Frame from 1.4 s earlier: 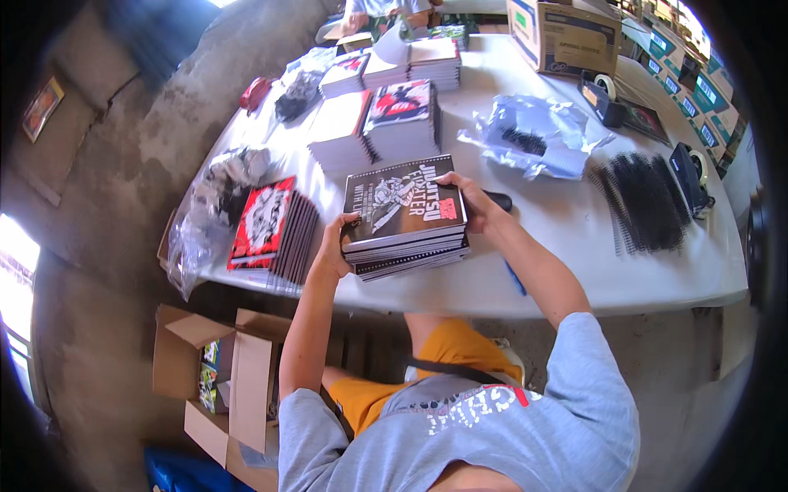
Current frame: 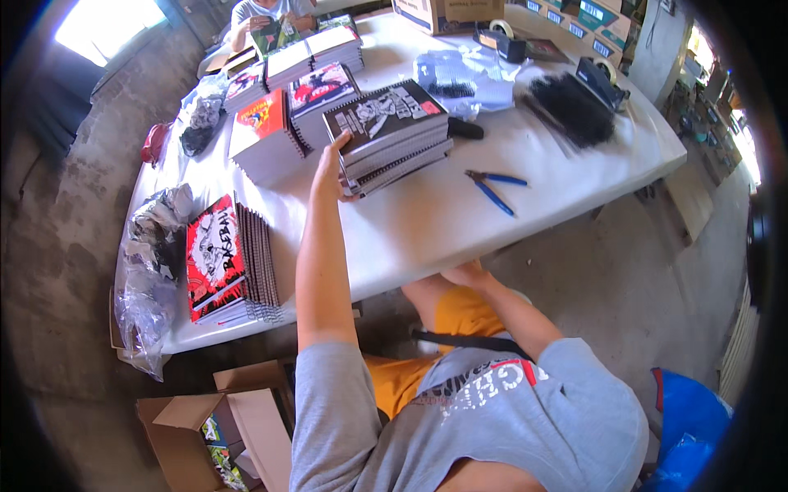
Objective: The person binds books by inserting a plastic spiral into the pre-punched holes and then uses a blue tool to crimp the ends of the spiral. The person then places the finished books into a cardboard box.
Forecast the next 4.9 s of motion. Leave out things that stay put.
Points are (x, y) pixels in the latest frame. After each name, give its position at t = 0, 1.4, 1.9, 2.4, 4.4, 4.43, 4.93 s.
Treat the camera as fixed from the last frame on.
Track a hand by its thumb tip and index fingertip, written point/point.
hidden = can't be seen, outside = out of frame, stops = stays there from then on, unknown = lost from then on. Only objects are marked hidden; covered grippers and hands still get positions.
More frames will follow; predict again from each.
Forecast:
stack of black Jiujitsu notebooks: (394, 148) (392, 113) stops
black Jiujitsu notebook: (384, 118) (349, 123) (402, 154) (419, 171) (420, 163) stops
black plastic spiral: hidden hidden (506, 119) (464, 158) (498, 128) (500, 127) (501, 149)
black rubber pad: (464, 128) (464, 128) (464, 128) (464, 128) (464, 128) (464, 128) (459, 112)
left hand: (350, 131)/(349, 152) (311, 145)/(292, 135) (323, 192)/(292, 183) (437, 175)/(433, 149) (468, 155)/(437, 136) (468, 155)/(438, 135) (470, 164)/(452, 153)
right hand: (432, 257)/(432, 236) (551, 91)/(547, 81) (485, 133)/(468, 82) (470, 162)/(453, 142) (496, 132)/(486, 118) (495, 130)/(485, 119) (464, 116)/(458, 106)

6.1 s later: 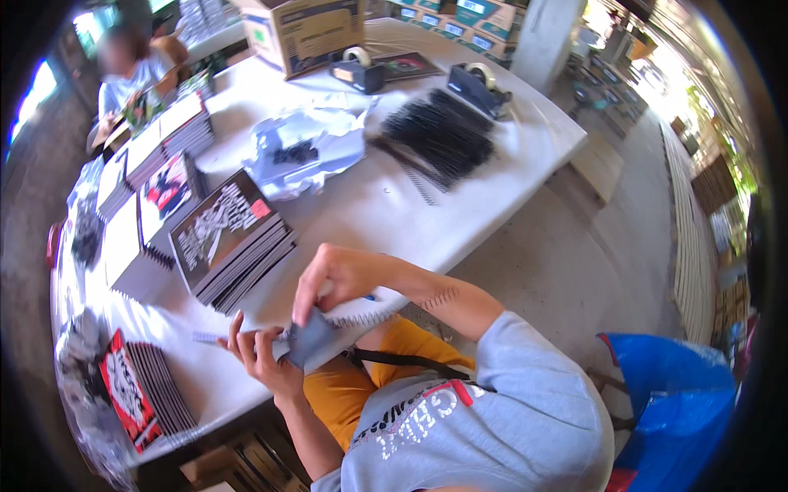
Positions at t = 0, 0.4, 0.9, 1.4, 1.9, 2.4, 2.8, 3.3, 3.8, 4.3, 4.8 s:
black Jiujitsu notebook: (281, 342) (279, 345) (277, 337) (271, 333) (279, 329) (287, 331) (284, 327) (236, 333) (232, 351) (228, 347) (216, 398)
black plastic spiral: (376, 317) (365, 323) (336, 318) (319, 325) (310, 313) (304, 316) (286, 311) (229, 316) (226, 333) (224, 329) (197, 358)
blue-handled pliers: (369, 296) (369, 296) (369, 296) (369, 296) (369, 296) (369, 296) (369, 296) (354, 265) (293, 357) (291, 376) (356, 281)
black rubber pad: (310, 337) (297, 359) (274, 331) (274, 310) (263, 288) (262, 333) (248, 285) (375, 206) stops
left hand: (302, 327)/(274, 329) (308, 328)/(238, 310) (267, 335)/(234, 345) (277, 331)/(236, 332) (284, 322)/(229, 321) (267, 314)/(217, 312) (259, 317)/(222, 317) (243, 342)/(222, 335) (244, 353)/(213, 347) (245, 364)/(218, 354) (190, 409)/(177, 396)
right hand: (328, 305)/(304, 310) (310, 302)/(287, 305) (296, 317)/(271, 323) (290, 299)/(269, 300) (280, 287)/(259, 292) (257, 294)/(232, 301) (280, 261)/(258, 259) (368, 280)/(356, 249) (304, 379)/(267, 329) (303, 393)/(270, 366) (356, 302)/(349, 263)

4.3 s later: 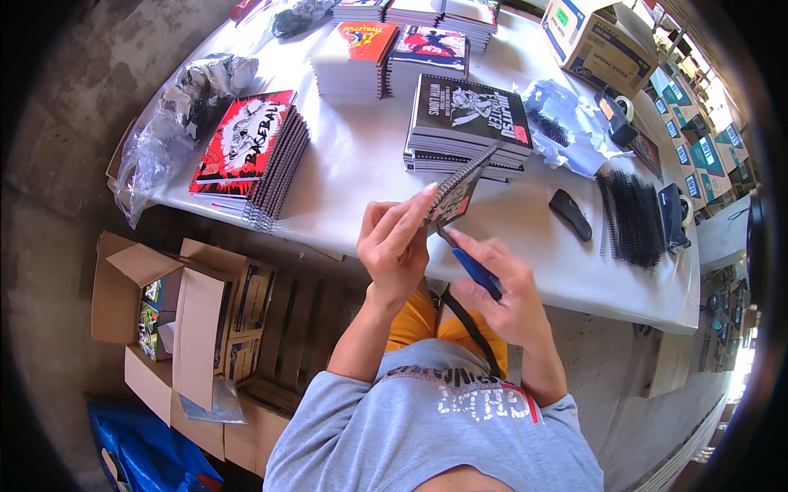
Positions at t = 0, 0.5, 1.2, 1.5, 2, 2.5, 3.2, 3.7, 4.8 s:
black Jiujitsu notebook: (458, 191) (402, 215) (226, 137) (240, 151) (237, 146) stops
black Jiujitsu notebook: (473, 111) (473, 111) (473, 111) (473, 111) (473, 111) (487, 120) (439, 226) (451, 217) (448, 216)
black plastic spiral: (462, 176) (405, 171) (198, 122) (216, 142) (221, 134) hidden hidden hidden hidden
blue-handled pliers: (470, 261) (522, 247) (525, 251) stops
left hand: (420, 217)/(430, 187) (328, 201)/(323, 181) (177, 171)/(171, 166) (199, 175)/(201, 170) (196, 173)/(196, 167) (289, 147)/(261, 133) (423, 238)/(382, 198) (493, 236)/(498, 225) (515, 248)/(506, 226)
right hand: (462, 282)/(455, 238) (505, 261)/(525, 231) (273, 96)/(278, 79) (280, 93)/(285, 86) (295, 88)/(298, 81) (527, 125)/(531, 136) (471, 249)/(500, 226) (603, 199)/(611, 192) (547, 232)/(540, 224)

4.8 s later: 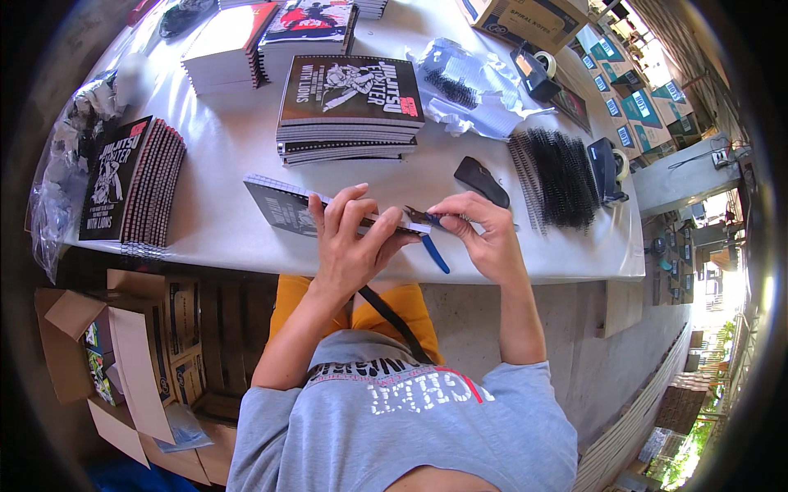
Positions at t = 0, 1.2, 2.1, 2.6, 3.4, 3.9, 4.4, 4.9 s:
black Jiujitsu notebook: (332, 212) (329, 216) (342, 230) (355, 230) (348, 232) (347, 233) (331, 178) (331, 187)
black plastic spiral: (449, 219) (445, 260) (433, 240) (415, 241) (371, 222) (361, 221) (341, 157) (344, 164)
blue-handled pliers: (427, 236) (427, 236) (427, 236) (427, 236) (427, 236) (427, 236) (432, 238) (357, 256)
black rubber pad: (481, 181) (484, 167) (418, 195) (412, 231) (369, 172) (421, 131) (478, 168) (478, 168)
left hand: (413, 238)/(396, 215) (397, 250)/(377, 222) (373, 232)/(322, 190) (362, 227)/(313, 198) (343, 217)/(271, 167) (292, 178)/(285, 185) (318, 201)/(300, 175) (320, 211)/(315, 183)
right hand: (447, 217)/(437, 209) (478, 194)/(478, 170) (411, 200)/(396, 191) (399, 192)/(386, 188) (355, 180)/(326, 166) (445, 151)/(427, 130) (430, 246)/(438, 218) (355, 269)/(347, 224)

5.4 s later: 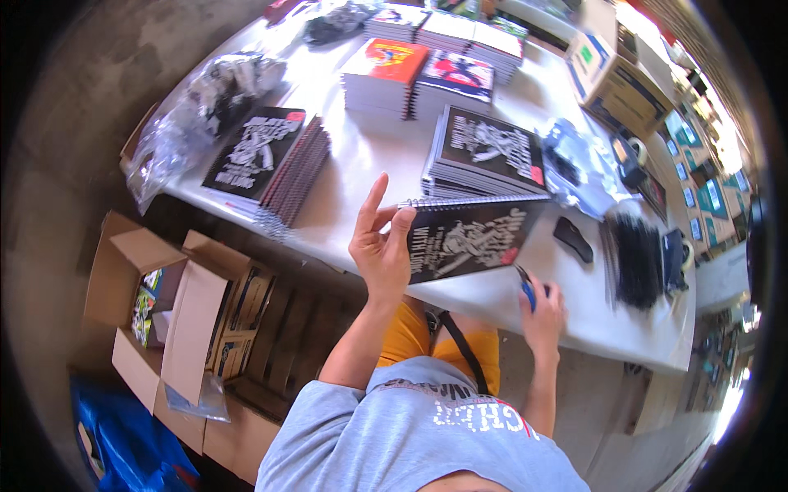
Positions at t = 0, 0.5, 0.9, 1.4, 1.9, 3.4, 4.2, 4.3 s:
black Jiujitsu notebook: (468, 237) (318, 177) (187, 161) (272, 154) (259, 149) stops
black Jiujitsu notebook: (492, 148) (492, 148) (492, 148) (492, 148) (492, 148) (471, 243) (466, 242) (464, 244)
black plastic spiral: (474, 200) (291, 128) (154, 107) (303, 164) (287, 158) stops
blue-handled pliers: (529, 289) (543, 298) stops
left hand: (416, 213)/(383, 177) (219, 205)/(205, 196) (133, 126)/(113, 116) (221, 164)/(220, 159) (193, 174)/(195, 170) (467, 244)/(431, 205) (513, 260)/(530, 244) (516, 263)/(534, 248)
right hand: (522, 294)/(533, 273) (416, 155)/(432, 117) (206, 97)/(181, 52) (316, 121)/(338, 105) (377, 105)/(401, 86) (485, 274)/(495, 259) (624, 252)/(626, 231) (628, 253)/(631, 228)

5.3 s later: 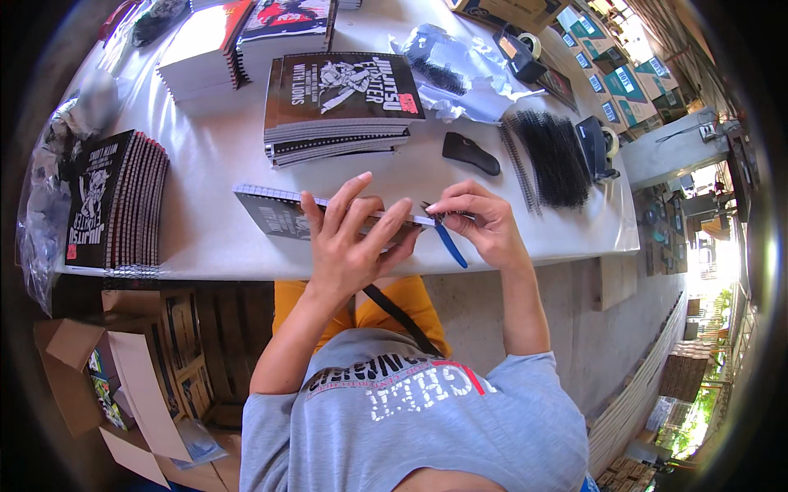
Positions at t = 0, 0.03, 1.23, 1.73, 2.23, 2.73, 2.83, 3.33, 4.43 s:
black Jiujitsu notebook: (326, 215) (326, 216) (326, 225) (325, 214) (358, 226) (353, 233) (367, 230) (351, 225) (352, 219)
black plastic spiral: (458, 216) (458, 216) (453, 264) (483, 291) (447, 239) (443, 255) (420, 234) (396, 219) (357, 187)
black rubber pad: (470, 153) (470, 153) (458, 152) (415, 215) (444, 204) (397, 238) (367, 184) (403, 179) (483, 164)
left hand: (407, 227)/(408, 203) (409, 227)/(408, 202) (404, 247)/(379, 232) (405, 247)/(379, 219) (373, 233)/(317, 203) (368, 229)/(314, 209) (370, 231)/(315, 210) (362, 217)/(293, 178) (287, 193)/(283, 189)
right hand: (445, 224)/(434, 210) (445, 225)/(433, 211) (473, 170)/(470, 146) (440, 232)/(425, 226) (423, 213)/(403, 208) (407, 213)/(385, 217) (399, 195)/(380, 194) (381, 179)/(365, 176) (497, 174)/(495, 156)

